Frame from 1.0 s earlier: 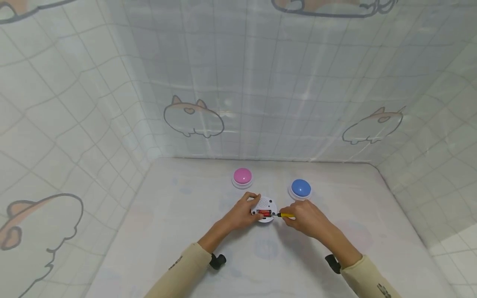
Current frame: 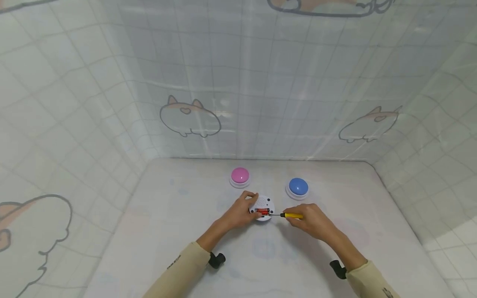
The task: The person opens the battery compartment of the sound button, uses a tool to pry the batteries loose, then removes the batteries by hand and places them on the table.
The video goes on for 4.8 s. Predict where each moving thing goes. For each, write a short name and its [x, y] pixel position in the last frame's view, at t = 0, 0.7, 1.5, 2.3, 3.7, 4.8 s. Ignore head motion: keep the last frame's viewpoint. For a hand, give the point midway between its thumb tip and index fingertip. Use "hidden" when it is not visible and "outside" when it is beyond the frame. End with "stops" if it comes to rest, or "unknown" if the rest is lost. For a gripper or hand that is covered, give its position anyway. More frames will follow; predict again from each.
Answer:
yellow-handled screwdriver: [289, 215] [305, 219] [316, 239] [311, 240] stops
right hand: [280, 220] [298, 225] [310, 242] [311, 246] [288, 224] [262, 213]

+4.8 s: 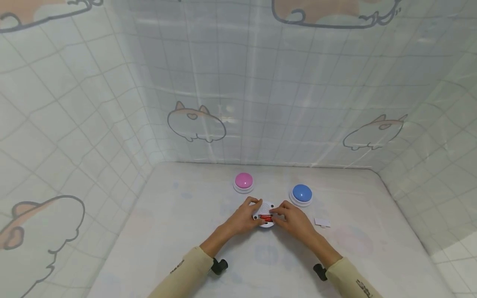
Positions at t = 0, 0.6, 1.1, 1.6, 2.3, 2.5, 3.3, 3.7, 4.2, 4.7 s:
red and black battery: [265, 216] [266, 216] [273, 214] [297, 217] [343, 222] [350, 225] stops
right hand: [266, 218] [265, 219] [272, 217] [297, 220] [344, 225] [351, 227] [354, 229] [354, 231] [346, 225] [296, 222]

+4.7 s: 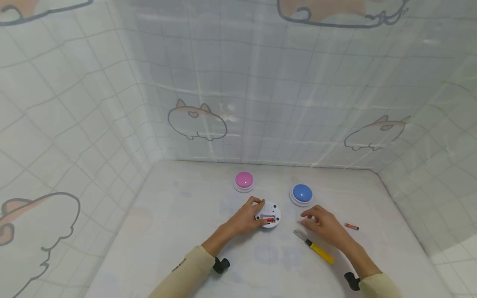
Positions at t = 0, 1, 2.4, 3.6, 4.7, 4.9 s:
white round sound button with open battery compartment: [268, 215] [268, 215] [268, 216] [268, 215] [243, 211] [225, 207]
red and black battery: [270, 221] [269, 221] [318, 220] [369, 232] stops
left hand: [260, 212] [261, 217] [261, 217] [261, 216] [236, 213] [218, 208]
right hand: [296, 222] [264, 224] [317, 224] [370, 236] stops

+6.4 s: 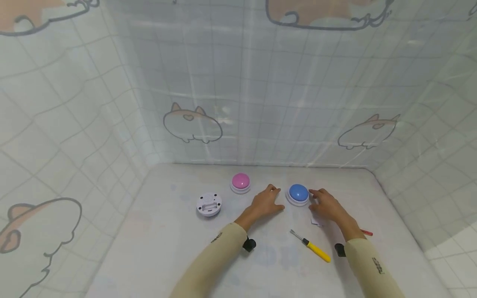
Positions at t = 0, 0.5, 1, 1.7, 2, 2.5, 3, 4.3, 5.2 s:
blue sound button with white base: [298, 195] [298, 195] [298, 194] [294, 197] [284, 203] [270, 220] [263, 233] [265, 229] [267, 229]
left hand: [277, 200] [285, 198] [286, 197] [281, 199] [271, 205] [256, 223] [249, 238] [248, 230] [249, 227]
right hand: [304, 201] [301, 200] [301, 200] [296, 201] [287, 207] [274, 225] [268, 240] [272, 231] [274, 231]

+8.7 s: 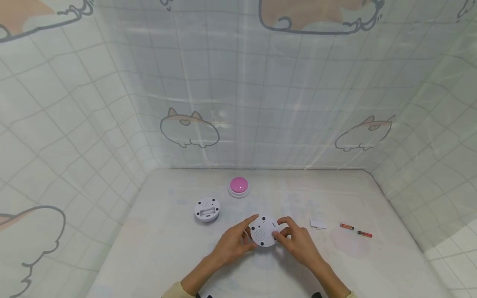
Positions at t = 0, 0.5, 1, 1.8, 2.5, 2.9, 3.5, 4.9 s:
right hand: [269, 231] [268, 231] [268, 232] [268, 232] [270, 234] [266, 234] [267, 234] [307, 258]

